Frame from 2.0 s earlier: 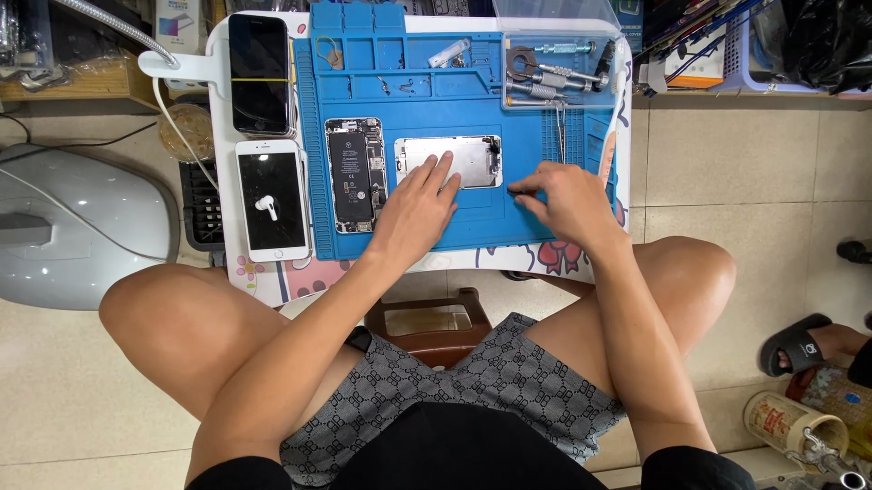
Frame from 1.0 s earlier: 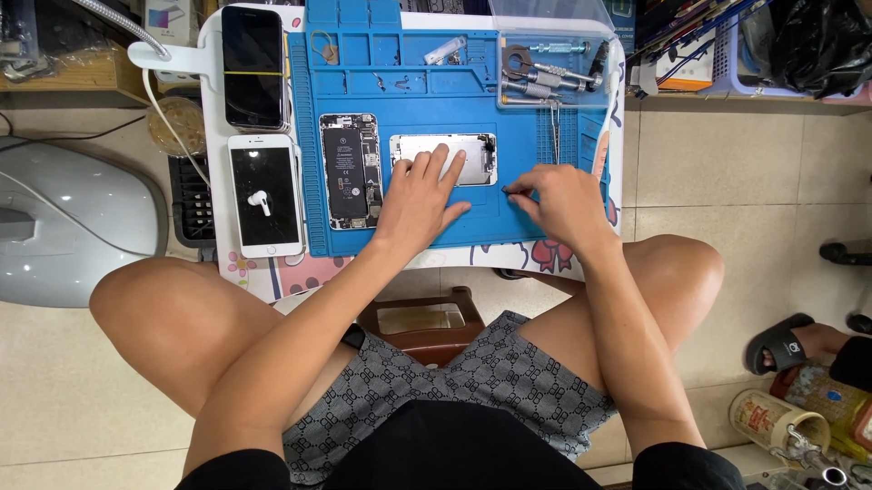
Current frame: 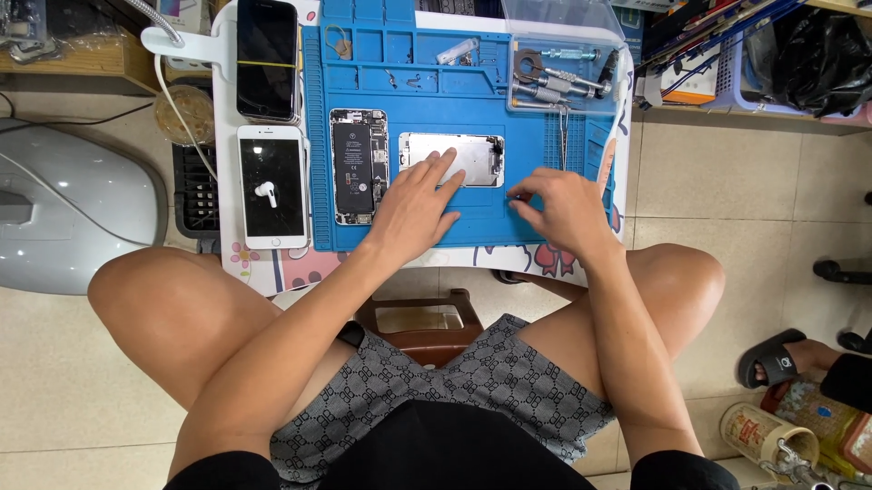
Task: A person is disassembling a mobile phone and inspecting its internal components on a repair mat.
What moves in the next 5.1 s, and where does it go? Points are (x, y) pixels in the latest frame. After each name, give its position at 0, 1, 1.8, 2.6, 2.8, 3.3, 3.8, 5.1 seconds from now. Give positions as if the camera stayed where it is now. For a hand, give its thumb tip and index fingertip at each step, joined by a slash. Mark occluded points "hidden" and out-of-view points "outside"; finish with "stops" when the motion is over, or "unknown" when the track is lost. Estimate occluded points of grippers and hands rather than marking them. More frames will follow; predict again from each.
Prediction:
small dark metal blade: (516, 196) (504, 177) (468, 176) (465, 179) (465, 178) (464, 174) stops
right hand: (515, 202)/(511, 195) (509, 180)/(499, 174) (471, 192)/(466, 186) (472, 203)/(460, 190) (471, 196)/(461, 188) (474, 189)/(462, 184) stops

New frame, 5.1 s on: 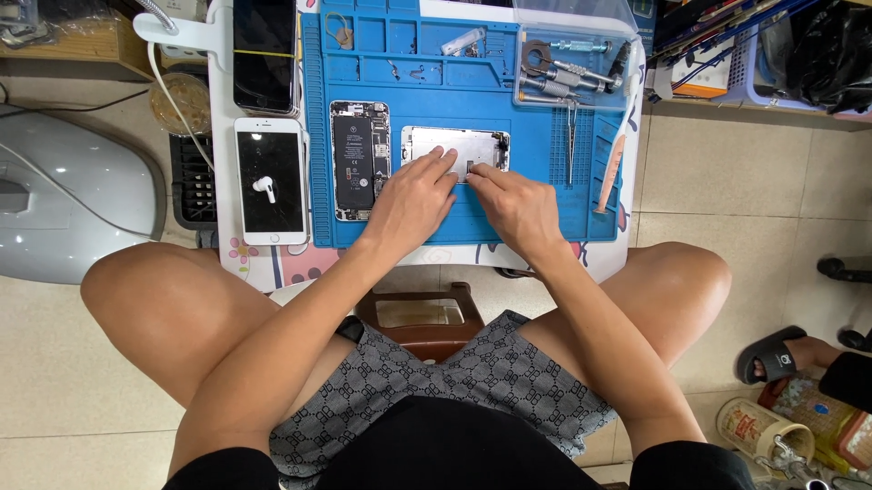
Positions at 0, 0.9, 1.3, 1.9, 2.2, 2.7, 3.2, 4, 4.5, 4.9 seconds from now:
small dark metal blade: (471, 166) (477, 157) (483, 149) (483, 157) (543, 138) (531, 155) (533, 158) (529, 159) (530, 160) (537, 162)
left hand: (455, 196)/(456, 177) (455, 195)/(457, 176) (456, 196)/(456, 177) (455, 196)/(456, 177) (486, 191)/(478, 142) (483, 181)/(486, 156) (483, 178)/(489, 146) (479, 183)/(495, 148) (482, 182)/(492, 140) (472, 184)/(488, 168)
right hand: (480, 184)/(468, 178) (484, 171)/(474, 166) (491, 162)/(481, 161) (491, 165)/(482, 161) (552, 140)/(546, 139) (538, 154)/(535, 153) (535, 161)/(530, 157) (531, 161)/(526, 158) (533, 161)/(526, 158) (539, 162)/(534, 160)

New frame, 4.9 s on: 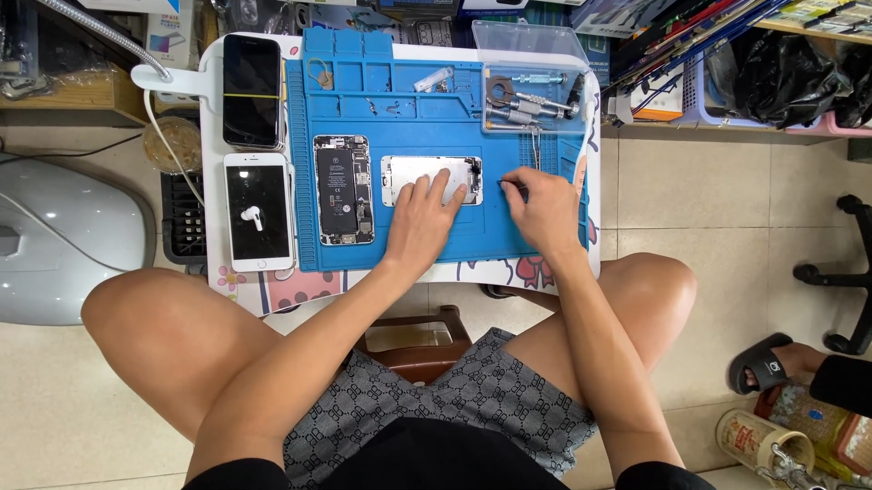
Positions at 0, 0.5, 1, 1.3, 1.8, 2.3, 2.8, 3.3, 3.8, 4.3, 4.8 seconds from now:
white phone screen assembly with silver backplate: (432, 181) (432, 180) (433, 180) (430, 180) (444, 192) (436, 241) (438, 224) stops
small dark metal blade: (505, 182) (505, 181) (503, 191) (504, 192) (498, 186) (492, 179) (479, 192) (476, 195) (478, 194) (475, 193) (472, 189)
left hand: (448, 205)/(462, 190) (449, 205)/(463, 195) (385, 194)/(372, 157) (401, 209)/(383, 160) (409, 210)/(404, 186) (441, 195)/(442, 188) (445, 198)/(440, 182) (445, 201)/(435, 184) (443, 200)/(430, 181) (479, 258)/(455, 208) (474, 277)/(455, 210)
right hand: (508, 182)/(503, 180) (509, 181)/(504, 179) (504, 193)/(501, 190) (506, 193)/(503, 192) (542, 146)/(536, 143) (500, 188)/(497, 179) (485, 199)/(477, 194) (481, 208)/(474, 199) (483, 202)/(477, 197) (476, 200)/(476, 197) (473, 205)/(467, 197)

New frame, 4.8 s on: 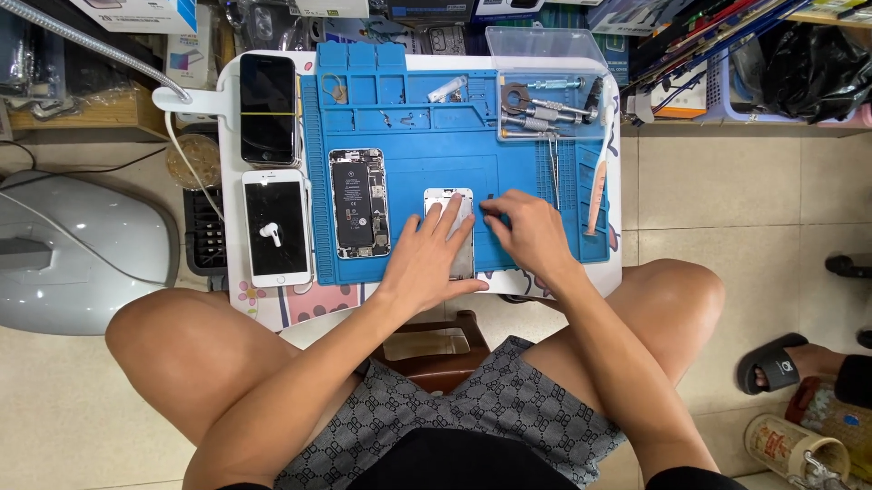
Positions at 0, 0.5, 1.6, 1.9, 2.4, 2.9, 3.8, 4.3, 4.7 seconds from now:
left hand: (492, 290)/(471, 221) (482, 297)/(470, 222) stops

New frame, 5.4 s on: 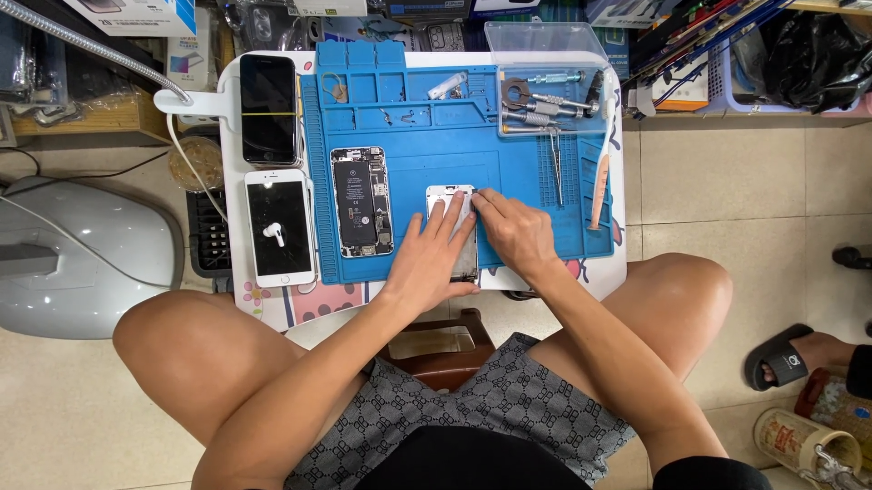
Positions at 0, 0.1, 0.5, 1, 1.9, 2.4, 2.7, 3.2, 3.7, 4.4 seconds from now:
white phone screen assembly with silver backplate: (452, 235) (452, 235) (452, 236) (444, 212) (453, 208) (446, 187) (446, 189) (447, 196) (441, 210) (442, 211)
small dark metal blade: (477, 192) (477, 190) (480, 189) (487, 188) (510, 190) (510, 197) (511, 200) (521, 199) (502, 190) (498, 189)
left hand: (480, 295)/(472, 217) (480, 296)/(472, 217) (479, 296)/(472, 218) (460, 272)/(467, 236) (456, 241)/(465, 204) (445, 222)/(456, 210) (449, 216)/(454, 194) (446, 225)/(455, 211) (459, 235)/(460, 207) (468, 238)/(488, 212)
right hand: (485, 204)/(474, 198) (485, 202)/(474, 197) (486, 198)/(477, 194) (491, 189)/(487, 189) (518, 194)/(510, 192) (518, 203)/(510, 195) (516, 208)/(510, 199) (529, 202)/(523, 193) (508, 191)/(498, 186) (506, 191)/(501, 186)

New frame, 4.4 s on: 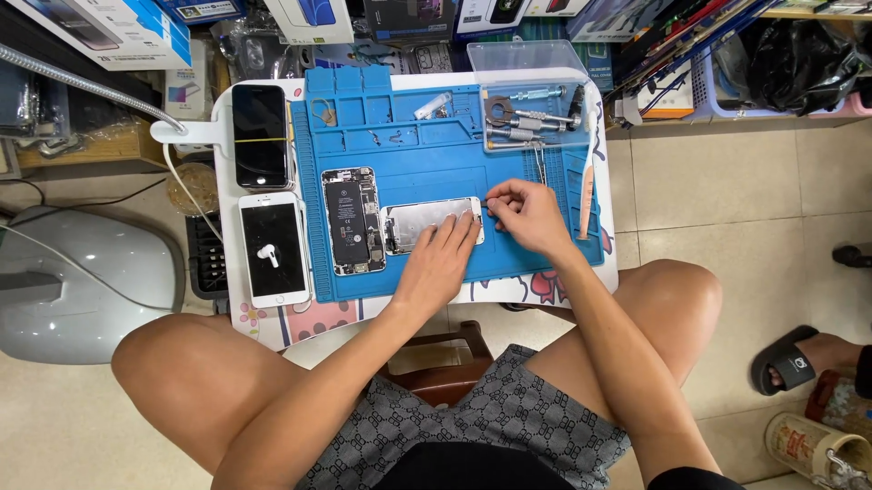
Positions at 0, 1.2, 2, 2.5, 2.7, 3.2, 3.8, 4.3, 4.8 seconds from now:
right hand: (494, 205)/(489, 200) (494, 204)/(485, 201) (492, 205)/(483, 202) (489, 204)/(481, 200) (489, 203)/(485, 193) (486, 205)/(492, 185) (483, 204)/(491, 186) (484, 200)/(479, 195) (500, 194)/(491, 183)

